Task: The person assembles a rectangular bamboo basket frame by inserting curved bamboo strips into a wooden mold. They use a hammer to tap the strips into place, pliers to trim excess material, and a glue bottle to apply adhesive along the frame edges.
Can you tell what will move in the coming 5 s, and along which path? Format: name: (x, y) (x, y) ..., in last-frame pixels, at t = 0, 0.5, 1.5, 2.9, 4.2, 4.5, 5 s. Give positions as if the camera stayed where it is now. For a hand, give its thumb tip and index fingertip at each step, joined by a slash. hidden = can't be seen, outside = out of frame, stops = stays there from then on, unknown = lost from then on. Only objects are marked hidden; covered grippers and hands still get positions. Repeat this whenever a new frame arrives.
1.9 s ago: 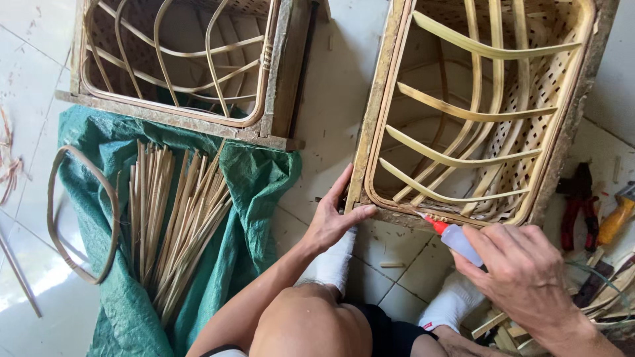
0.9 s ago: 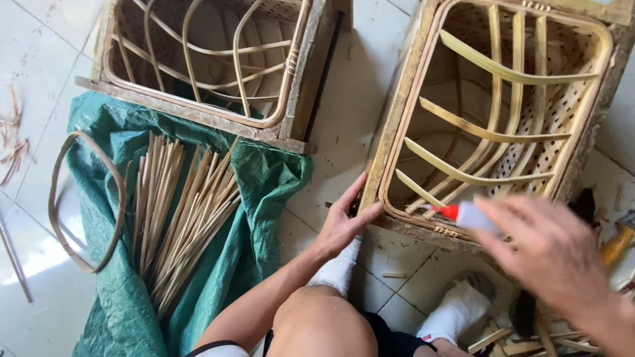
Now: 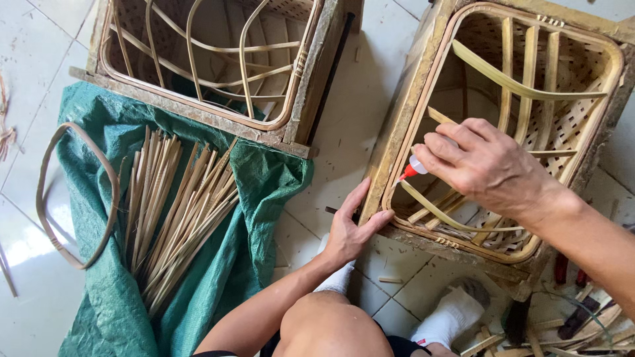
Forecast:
small glue bottle with red nozzle: (421, 164) (445, 124) (468, 73) (487, 14) outside outside (554, 22)
right hand: (436, 157)/(421, 144) (463, 117)/(447, 105) (491, 64)/(469, 54) outside outside outside (553, 37)/(569, 19)

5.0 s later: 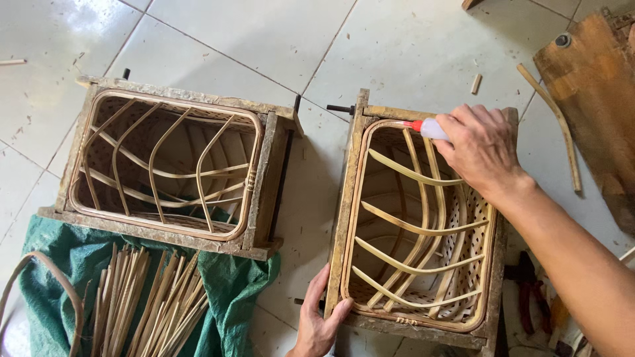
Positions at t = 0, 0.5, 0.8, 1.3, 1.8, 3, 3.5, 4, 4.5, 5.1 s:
small glue bottle with red nozzle: (433, 128) (425, 128) (434, 123) (453, 133) (484, 141) (530, 149) (507, 221) (506, 238) (500, 254) (498, 296)
left hand: (348, 302)/(328, 265) (349, 303)/(328, 266) (348, 303)/(328, 265) (348, 301)/(329, 264) (348, 300)/(330, 264) (342, 297)/(325, 265) stops
right hand: (436, 138)/(442, 126) (429, 136)/(437, 123) (440, 134)/(445, 120) (457, 142)/(462, 129) (485, 151)/(491, 136) (530, 160)/(541, 149) (516, 216)/(499, 223) (514, 236)/(496, 240) (508, 250)/(491, 257) (506, 294)/(486, 297)

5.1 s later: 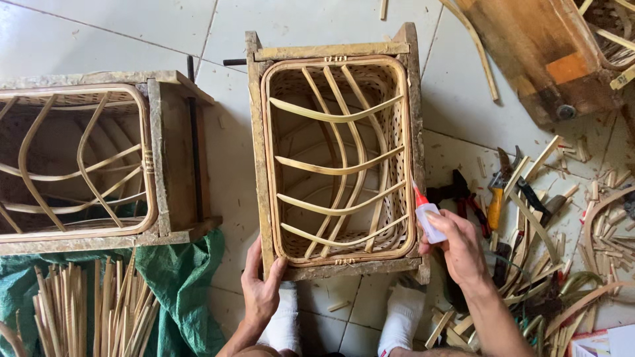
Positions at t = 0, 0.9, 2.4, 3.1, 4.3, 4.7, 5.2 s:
small glue bottle with red nozzle: (431, 221) (432, 259) (439, 282) (412, 287) (361, 281) (347, 282) (337, 285)
left hand: (282, 259)/(265, 232) (282, 262)/(267, 237) (302, 283)/(263, 247) (301, 282)/(264, 246) (296, 277)/(261, 240) (294, 279)/(261, 240) (290, 277)/(261, 241)
right hand: (436, 217)/(423, 225) (438, 255)/(423, 260) (444, 296)/(445, 272) (417, 298)/(418, 276) (367, 293)/(362, 267) (353, 294)/(351, 269) (341, 297)/(340, 273)

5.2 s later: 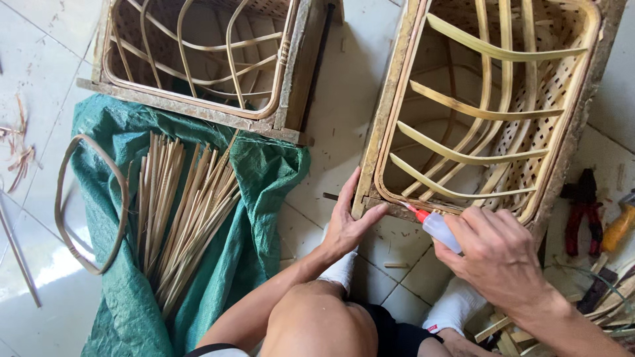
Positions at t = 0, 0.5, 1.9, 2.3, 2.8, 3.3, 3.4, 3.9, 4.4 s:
small glue bottle with red nozzle: (440, 230) (460, 144) (437, 59) (419, 67) (444, 8) outside outside outside outside
left hand: (383, 210)/(358, 169) (361, 183)/(358, 161) (370, 175)/(356, 148) (371, 175)/(356, 147) (372, 174)/(356, 146) (371, 174)/(357, 146) (371, 174)/(357, 146) stops
right hand: (440, 244)/(449, 219) (471, 159)/(466, 128) (453, 50)/(438, 42) (436, 56)/(419, 47) outside outside outside outside outside

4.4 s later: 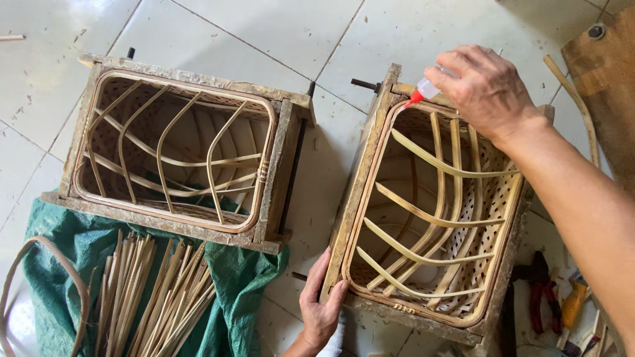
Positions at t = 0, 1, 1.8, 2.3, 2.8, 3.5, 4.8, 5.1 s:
small glue bottle with red nozzle: (429, 87) (466, 119) (485, 126) (516, 131) (531, 136) (559, 185) (509, 246) (508, 273)
left hand: (343, 283)/(328, 252) (341, 282)/(327, 254) (341, 281)/(328, 254) (340, 280)/(327, 254) (338, 280)/(325, 254) (334, 277)/(321, 252) stops
right hand: (449, 76)/(433, 72) (466, 130)/(476, 116) (487, 136)/(495, 125) (515, 140)/(526, 125) (531, 148)/(541, 132) (556, 193)/(553, 189) (523, 244)/(497, 248) (520, 272)/(495, 267)

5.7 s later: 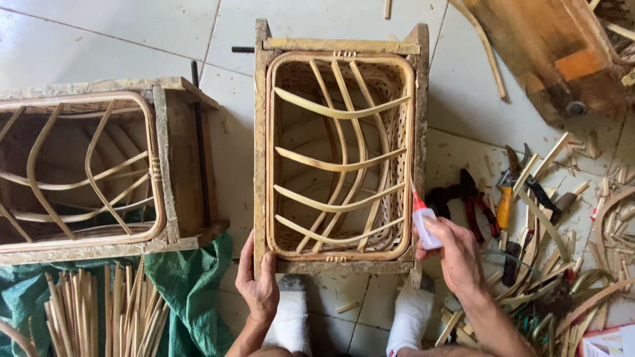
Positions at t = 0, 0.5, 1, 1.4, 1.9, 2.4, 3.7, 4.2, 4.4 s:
small glue bottle with red nozzle: (427, 227) (424, 256) (439, 297) (438, 286) (440, 290) (414, 286) (365, 275) (342, 277) (334, 275)
left hand: (268, 252)/(254, 232) (270, 253)/(254, 232) (278, 264)/(257, 238) (287, 270)/(259, 243) (288, 271)/(259, 244) (287, 269)/(257, 243) (286, 270)/(253, 241) stops
right hand: (434, 226)/(418, 231) (431, 252)/(415, 257) (441, 299)/(431, 291) (436, 299)/(444, 273) (439, 303)/(442, 275) (416, 295)/(419, 274) (366, 286)/(365, 261) (344, 286)/(344, 264) (338, 286)/(341, 267)

